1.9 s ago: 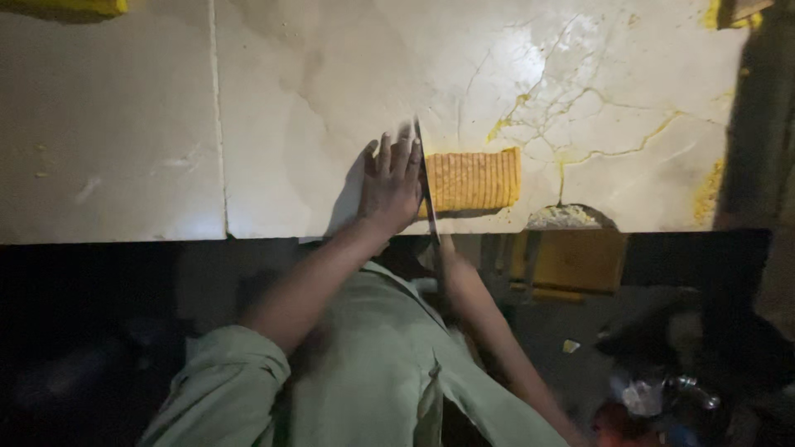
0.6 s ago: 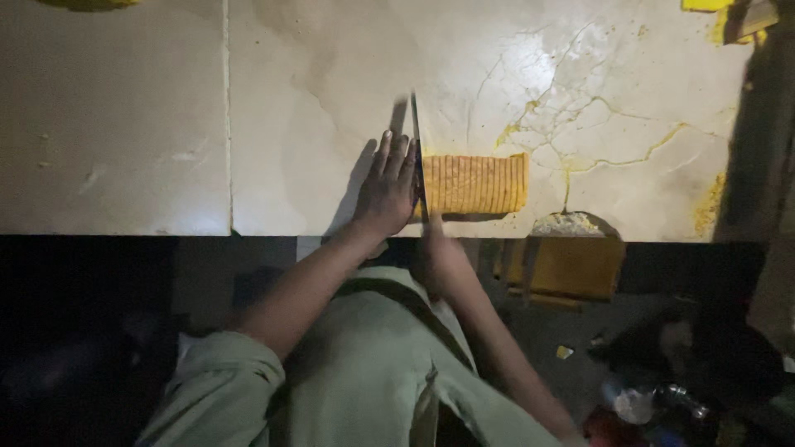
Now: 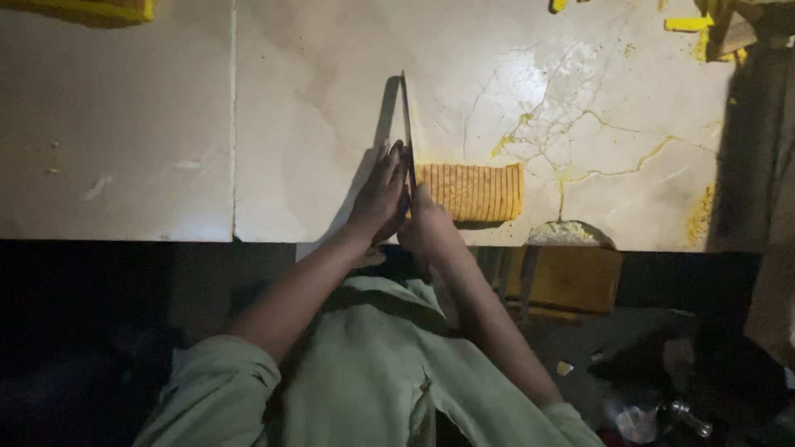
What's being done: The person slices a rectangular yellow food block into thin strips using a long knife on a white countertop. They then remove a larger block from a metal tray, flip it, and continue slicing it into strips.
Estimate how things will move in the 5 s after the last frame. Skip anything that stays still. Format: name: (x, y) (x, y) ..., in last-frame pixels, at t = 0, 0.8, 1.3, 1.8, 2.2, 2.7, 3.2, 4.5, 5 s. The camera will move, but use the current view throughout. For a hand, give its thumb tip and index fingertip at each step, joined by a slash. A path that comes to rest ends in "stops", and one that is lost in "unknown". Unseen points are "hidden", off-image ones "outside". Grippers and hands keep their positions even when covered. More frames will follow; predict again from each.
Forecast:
long knife with wooden handle: (410, 155) (408, 176) (407, 179) (403, 178) (397, 214) (397, 160) (405, 249) (402, 167) (535, 206)
yellow cake end slice: hidden hidden hidden hidden hidden hidden hidden (369, 191) (258, 125)
left hand: (402, 182)/(407, 145) (401, 188)/(397, 147) (397, 189)/(394, 147) (396, 186)/(392, 147) (394, 191)/(390, 148) (388, 188)/(382, 147) (391, 193)/(386, 150) (366, 183)/(350, 149) (317, 121)/(281, 90)
right hand: (407, 233)/(424, 197) (404, 248)/(421, 213) (391, 249)/(413, 224) (398, 263)/(413, 228) (385, 276)/(402, 241) (383, 237)/(401, 202) (398, 330)/(415, 282) (385, 251)/(412, 222) (492, 266)/(510, 253)

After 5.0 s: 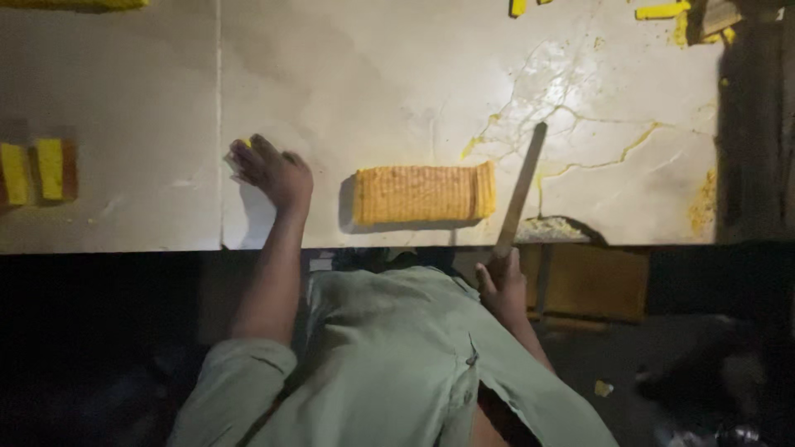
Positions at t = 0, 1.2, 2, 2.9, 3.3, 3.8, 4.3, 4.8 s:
long knife with wooden handle: (517, 205) (184, 36) (453, 162) outside outside outside (663, 136) (704, 152)
sliced yellow cake loaf: (422, 195) (93, 55) (86, 40) stops
left hand: (299, 140)/(265, 114) (97, 111)/(44, 79) (274, 121)/(249, 96) (304, 137)/(283, 104) (310, 153)/(293, 125) (303, 150)/(284, 116) (465, 223)/(459, 182) (634, 215)/(641, 176)
right hand: (478, 267)/(496, 253) (224, 95)/(198, 52) (480, 204)/(481, 189) outside outside (551, 20)/(559, 16) (666, 162)/(694, 153) (583, 306)/(588, 305)

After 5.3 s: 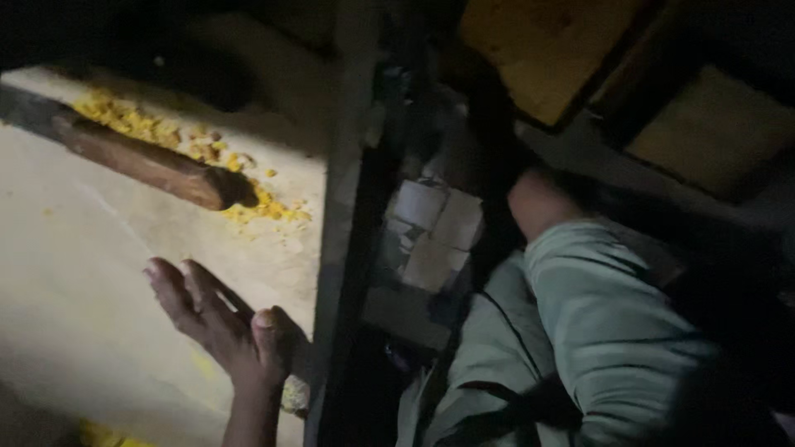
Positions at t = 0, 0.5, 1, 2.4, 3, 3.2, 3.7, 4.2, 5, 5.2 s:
rectangular metal baking tray: hidden (673, 5) outside (172, 391) (186, 375) (185, 367) (174, 388) (144, 445) (169, 427) (183, 389)
large yellow cake slab: hidden hidden hidden (175, 392) (191, 376) (190, 368) (178, 389) (147, 445) (170, 426) (185, 389)
long thin metal strip: hidden hidden hidden outside outside (11, 375) outside (69, 397) (215, 438) outside
left hand: (260, 313)/(186, 261) (284, 273)/(204, 227) outside (190, 416)/(175, 408) (162, 382)/(171, 371) (165, 391)/(155, 380) (152, 398)/(149, 398) (157, 412)/(125, 412) (160, 408)/(134, 402) (209, 409)/(196, 404)
right hand: (441, 85)/(456, 69) (650, 59)/(677, 82) outside outside (73, 396)/(87, 387) (96, 383)/(114, 375) outside (90, 403)/(25, 349) outside/(252, 410) outside/(152, 421)

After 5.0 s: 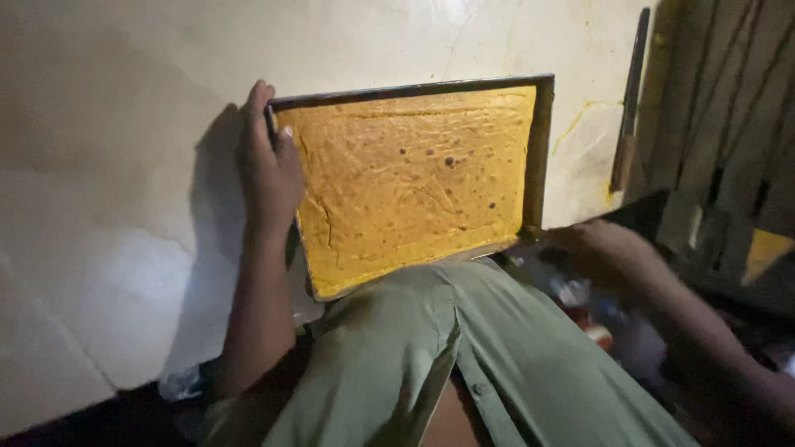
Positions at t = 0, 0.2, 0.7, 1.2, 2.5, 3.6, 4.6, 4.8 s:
rectangular metal baking tray: (412, 186) (418, 169) (417, 161) (409, 159) (426, 181) (404, 178) (353, 161) (357, 162)
large yellow cake slab: (410, 186) (417, 175) (422, 174) (416, 174) (420, 193) (417, 193) hidden hidden
long thin metal strip: (571, 238) (611, 222) (458, 258) (597, 252) (359, 281) hidden hidden hidden
left hand: (284, 132)/(267, 91) (298, 188)/(264, 164) (277, 187)/(245, 185) (270, 178)/(242, 174) (295, 144)/(278, 146) (260, 164)/(246, 172) (192, 285)/(180, 266) (178, 215)/(168, 192)
right hand: (561, 259)/(547, 240) (574, 228)/(529, 199) (371, 301)/(346, 294) (566, 275)/(525, 241) (348, 290)/(314, 258) (607, 90)/(640, 67) (500, 203)/(495, 188) (474, 163)/(480, 162)

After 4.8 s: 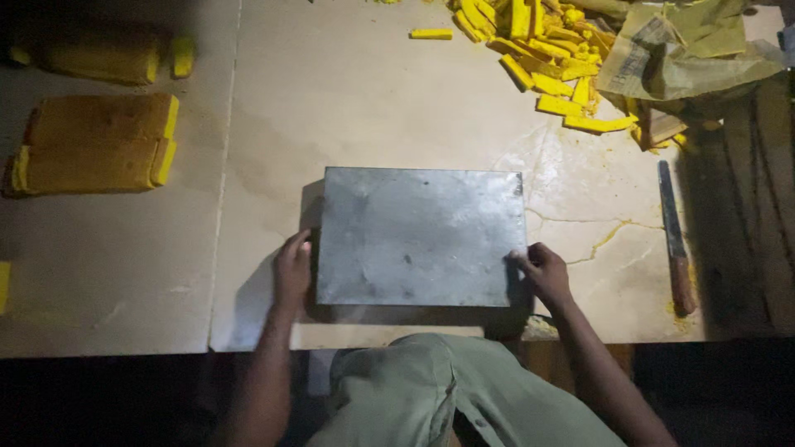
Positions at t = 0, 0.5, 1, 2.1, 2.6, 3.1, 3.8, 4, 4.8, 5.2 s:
rectangular metal baking tray: (422, 237) (432, 240) (470, 129) outside outside hidden hidden hidden hidden hidden
greasy newspaper liner piece: hidden hidden (433, 207) (433, 207) (433, 207) (433, 207) (407, 189) (408, 188) (490, 213) (617, 162)
left hand: (307, 240)/(308, 229) (327, 225)/(327, 220) (316, 196)/(310, 162) (587, 294)/(587, 274) (560, 279)/(563, 268) (488, 278)/(490, 268) (335, 183)/(332, 181) (336, 191)/(336, 187) (474, 287)/(473, 272) (449, 304)/(444, 291)
right hand: (516, 256)/(524, 262) (538, 236)/(529, 230) (630, 221)/(626, 181) outside outside (746, 235)/(779, 228) (529, 253)/(540, 250) (530, 246)/(539, 244) (550, 229)/(537, 229) (752, 108)/(740, 99)

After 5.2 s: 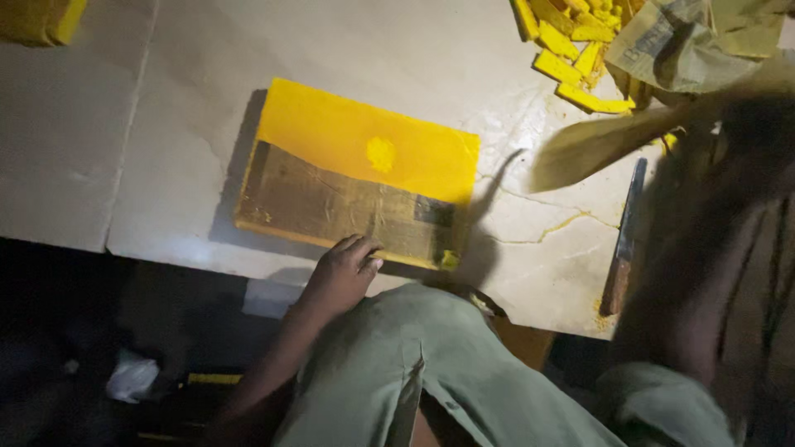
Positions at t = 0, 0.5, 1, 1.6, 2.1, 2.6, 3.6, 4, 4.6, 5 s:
greasy newspaper liner piece: (348, 211) (339, 217) (350, 219) (359, 227) (470, 260) hidden hidden hidden hidden hidden
left hand: (377, 263)/(376, 247) (268, 163)/(262, 152) (270, 174)/(269, 160) (299, 278)/(311, 264) (394, 339)/(398, 322) (346, 302)/(339, 293) (288, 258)/(293, 244) (206, 223)/(167, 204) (323, 246)/(316, 222) (178, 204)/(228, 190)
right hand: (771, 117)/(762, 104) (439, 157)/(444, 126) (449, 215)/(452, 203) (422, 259)/(418, 235) (500, 265)/(500, 230) unknown

